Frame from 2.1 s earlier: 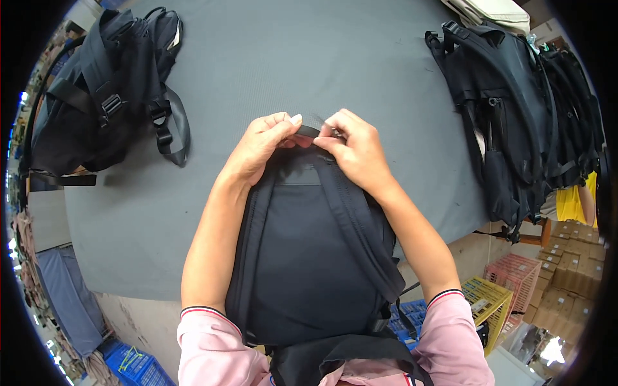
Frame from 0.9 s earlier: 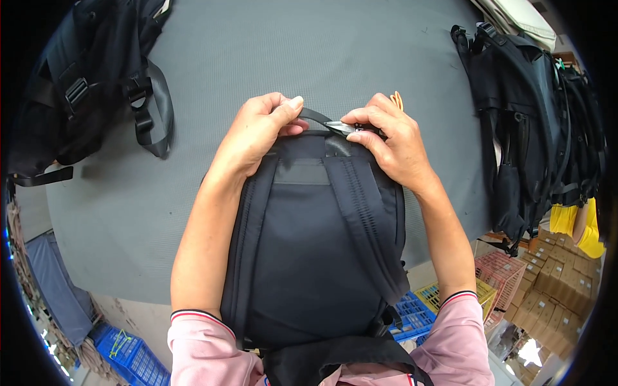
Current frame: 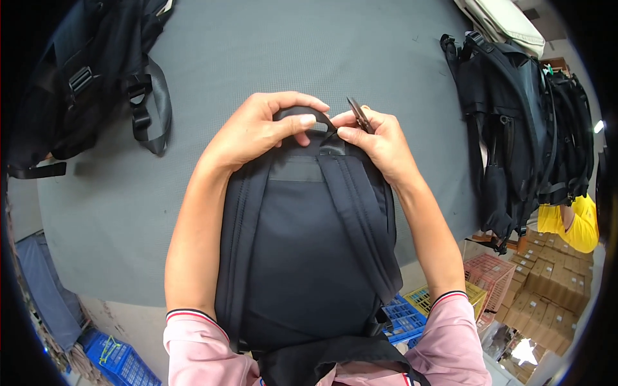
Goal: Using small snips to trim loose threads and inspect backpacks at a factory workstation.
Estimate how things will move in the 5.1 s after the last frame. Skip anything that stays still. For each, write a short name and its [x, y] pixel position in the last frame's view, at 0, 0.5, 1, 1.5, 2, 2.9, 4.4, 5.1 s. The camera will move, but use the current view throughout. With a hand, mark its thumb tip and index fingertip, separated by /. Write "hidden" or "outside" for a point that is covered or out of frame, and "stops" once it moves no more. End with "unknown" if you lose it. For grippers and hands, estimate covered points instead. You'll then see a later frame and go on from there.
black backpack: [305, 239] [300, 244] [299, 243] [302, 239] [297, 238] [287, 241] stops
thread snips with orange cord: [362, 118] [375, 131] [348, 141] [366, 128] [357, 128] [308, 125] [305, 132] [323, 121]
left hand: [312, 125]/[322, 113] [328, 102]/[318, 116] [322, 99]/[318, 110] [304, 89]/[305, 92] [280, 84]/[290, 82] [264, 143]/[264, 117] [266, 140]/[264, 115] [269, 139]/[268, 115]
right hand: [334, 136]/[334, 124] [355, 134]/[364, 117] [346, 148]/[347, 131] [361, 136]/[361, 124] [333, 137]/[346, 104] [313, 132]/[312, 113] [311, 140]/[308, 123] [314, 121]/[311, 101]

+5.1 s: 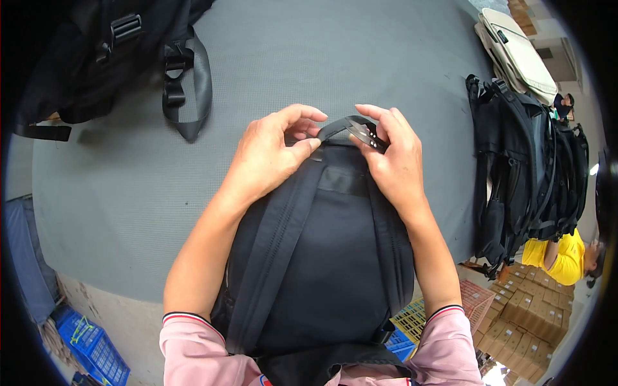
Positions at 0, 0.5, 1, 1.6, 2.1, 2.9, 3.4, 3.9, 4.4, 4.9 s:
black backpack: [319, 249] [322, 247] [326, 247] [323, 247] [320, 246] [318, 245] [316, 246] [315, 245] [318, 250] [328, 263]
thread snips with orange cord: [369, 139] [364, 131] [366, 132] [369, 133] [352, 136] [357, 140] [358, 144] [351, 144] [371, 122] [372, 111]
left hand: [316, 146]/[319, 122] [323, 133]/[315, 129] [321, 118]/[319, 119] [313, 117]/[308, 122] [313, 118]/[312, 125] [314, 126]/[327, 110] [314, 127]/[325, 111] [312, 125]/[324, 109] [334, 143]/[315, 121] [336, 158]/[329, 151]

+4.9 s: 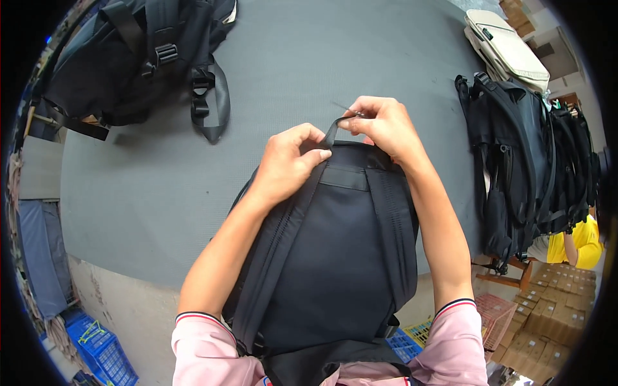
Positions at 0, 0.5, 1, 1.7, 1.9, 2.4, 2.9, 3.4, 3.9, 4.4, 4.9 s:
black backpack: [324, 246] [322, 243] [323, 244] [321, 239] [325, 242] [325, 250] [316, 261] [314, 266] [316, 262] stops
thread snips with orange cord: [355, 114] [350, 149] [348, 145] [386, 203] [383, 220] [399, 188] [406, 220] [376, 227] [382, 216] [379, 212] [386, 213]
left hand: [326, 153]/[320, 148] [324, 153]/[321, 147] [324, 154]/[320, 148] [331, 168]/[342, 157] [355, 191]/[366, 157] [363, 214]/[365, 161] [334, 201]/[363, 179] [359, 225]/[351, 199] [354, 217]/[354, 195] [351, 215]/[353, 191] [350, 214]/[354, 189]
right hand: [344, 124]/[347, 121] [353, 154]/[354, 140] [348, 149]/[352, 139] [370, 203]/[388, 181] [364, 218]/[379, 194] [377, 194]/[385, 190] [376, 223]/[387, 198] [368, 227]/[383, 204] [380, 218]/[387, 208] stops

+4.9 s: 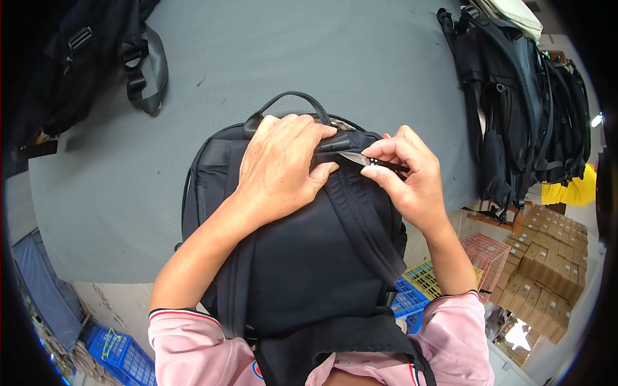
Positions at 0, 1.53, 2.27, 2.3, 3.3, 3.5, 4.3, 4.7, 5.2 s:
black backpack: [293, 230] [292, 228] [291, 228] [292, 227] [293, 226] [284, 229] [274, 228] [280, 250] [292, 270]
thread snips with orange cord: [372, 162] [370, 151] [363, 151] [364, 150] [377, 123] [365, 133] [293, 171] [291, 200] [303, 248]
left hand: [326, 166]/[327, 135] [330, 161]/[327, 126] [329, 161]/[328, 125] [329, 161]/[327, 125] [334, 155]/[324, 109] [325, 151]/[315, 99] [239, 168]/[219, 121] [250, 204]/[263, 141] [261, 232]/[266, 216]
right hand: [367, 169]/[371, 154] [361, 157]/[373, 141] [361, 153]/[371, 144] [360, 151]/[369, 142] [355, 123]/[360, 116] [347, 125]/[348, 122] [268, 182]/[271, 164] [261, 206]/[274, 200] [307, 248]/[290, 233]

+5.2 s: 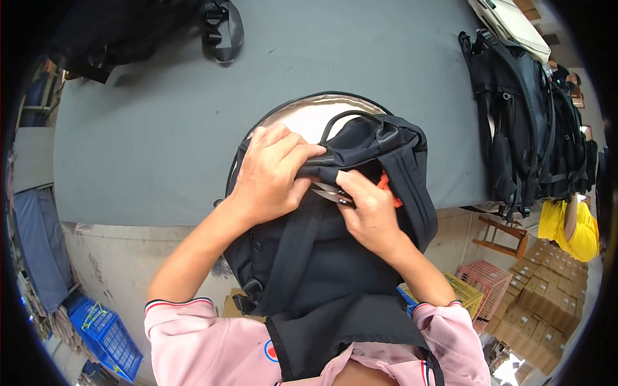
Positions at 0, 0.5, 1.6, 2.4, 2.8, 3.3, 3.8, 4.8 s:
black backpack: [328, 214] [326, 211] [323, 210] [320, 209] [320, 208] [323, 206] [323, 199] [376, 178]
thread snips with orange cord: [340, 196] [353, 169] [349, 160] [349, 152] [354, 151] [342, 156] [366, 137] [512, 202]
left hand: [305, 175]/[317, 153] [296, 162]/[320, 138] [294, 160]/[319, 133] [293, 160]/[318, 133] [294, 158]/[317, 134] [295, 159]/[317, 133] [317, 126]/[311, 113] [224, 106]/[240, 121]
right hand: [342, 200]/[333, 176] [348, 173]/[357, 159] [348, 163]/[351, 150] [349, 157]/[356, 148] [351, 156]/[355, 144] [342, 160]/[347, 149] [349, 146]/[357, 117] [489, 217]/[481, 201]

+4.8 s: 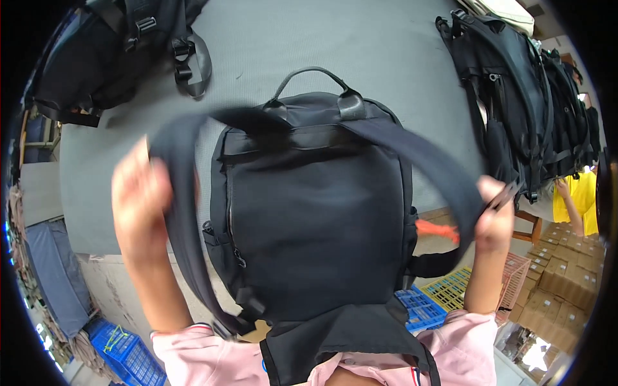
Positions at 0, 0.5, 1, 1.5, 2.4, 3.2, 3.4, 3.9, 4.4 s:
black backpack: [314, 207] [309, 205] [307, 206] [312, 214] [301, 214] [306, 213] [307, 210] [300, 223] [297, 238]
thread snips with orange cord: [500, 199] [399, 93] [390, 95] [406, 106] [394, 134] [394, 138] [419, 130] [386, 187] [339, 254]
left hand: [158, 171]/[185, 172] [229, 71]/[224, 95] [225, 72]/[222, 94] [180, 152]/[195, 151] [244, 312]/[250, 312] [244, 289]/[249, 288] [251, 323]/[258, 322] [218, 264]/[214, 249] [149, 175]/[176, 181]
right hand: [472, 221]/[464, 201] [384, 88]/[382, 97] [372, 92]/[373, 99] [388, 105]/[386, 105] [375, 140]/[380, 139] [374, 145]/[379, 144] [398, 133]/[399, 127] [388, 208]/[383, 207] [320, 256]/[311, 257]

